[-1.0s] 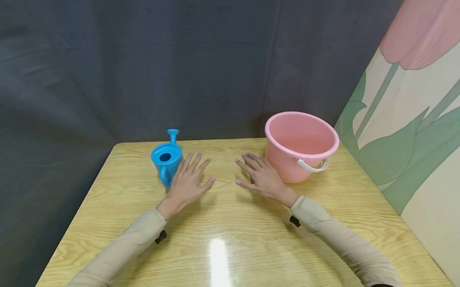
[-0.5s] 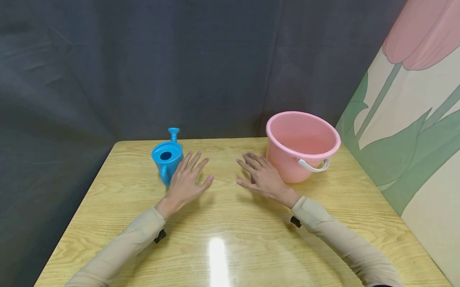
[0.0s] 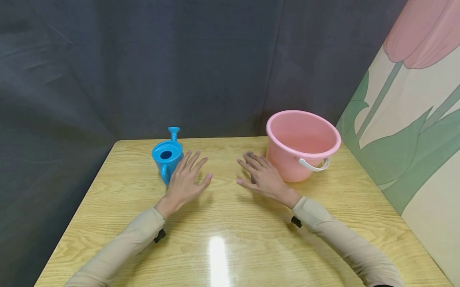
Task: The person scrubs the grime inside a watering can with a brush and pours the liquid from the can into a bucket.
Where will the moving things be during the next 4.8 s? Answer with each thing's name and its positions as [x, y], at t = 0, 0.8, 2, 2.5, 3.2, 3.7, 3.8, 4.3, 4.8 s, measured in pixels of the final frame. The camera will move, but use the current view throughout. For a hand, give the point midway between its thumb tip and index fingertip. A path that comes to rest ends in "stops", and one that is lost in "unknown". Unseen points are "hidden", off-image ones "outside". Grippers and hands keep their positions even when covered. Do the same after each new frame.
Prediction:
left hand: [214, 166] [209, 166] [201, 164] [197, 164] [192, 165] [188, 164] [187, 164] [183, 164] [177, 164]
right hand: [244, 170] [245, 171] [249, 171] [253, 171] [257, 174] [257, 176] [257, 175] [258, 179] [261, 185]

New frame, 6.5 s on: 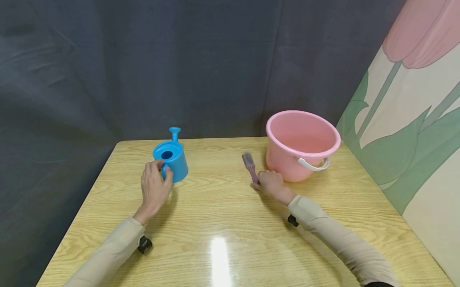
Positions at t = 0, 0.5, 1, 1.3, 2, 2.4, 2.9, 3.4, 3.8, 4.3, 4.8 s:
purple scrub brush: [252, 170] [251, 170] [251, 169] [251, 169] [251, 169] [250, 167] [248, 167] [247, 166] [246, 164] stops
right hand: [262, 186] [262, 186] [263, 186] [263, 186] [263, 186] [264, 184] [263, 183] [261, 182] [260, 179] stops

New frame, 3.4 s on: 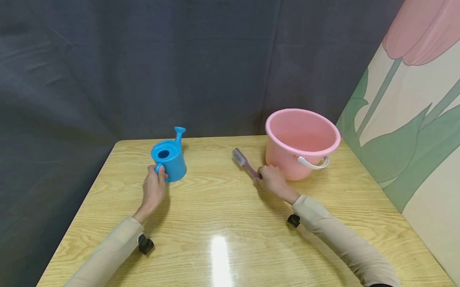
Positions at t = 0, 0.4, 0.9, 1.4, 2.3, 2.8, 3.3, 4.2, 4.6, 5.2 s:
blue watering can: [169, 159] [169, 160] [169, 159] [169, 158] [181, 155] [188, 155] [195, 154] [207, 153] [212, 154] [216, 155]
purple scrub brush: [247, 165] [246, 163] [246, 162] [246, 161] [245, 153] [245, 148] stops
left hand: [167, 167] [166, 168] [164, 166] [163, 162] [172, 158] [180, 158] [187, 156] [200, 156] [205, 157] [209, 158]
right hand: [261, 181] [260, 178] [260, 177] [260, 175] [261, 169] [262, 164] [261, 162] [262, 159] stops

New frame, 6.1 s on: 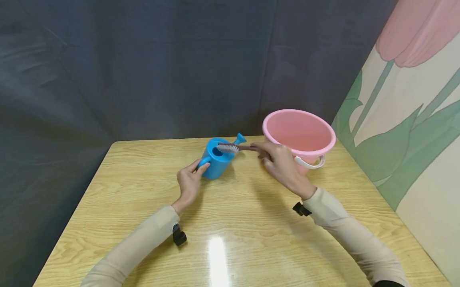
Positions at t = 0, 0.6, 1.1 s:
right hand: [263, 148] [246, 147] [249, 146]

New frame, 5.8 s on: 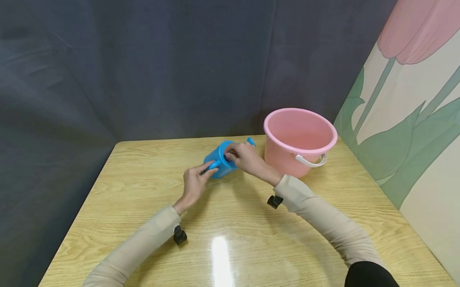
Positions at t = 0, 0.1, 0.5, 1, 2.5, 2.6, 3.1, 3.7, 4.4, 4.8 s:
right hand: [231, 155] [232, 155] [238, 148] [235, 148] [237, 146] [237, 146] [237, 146] [237, 147] [234, 151] [233, 149]

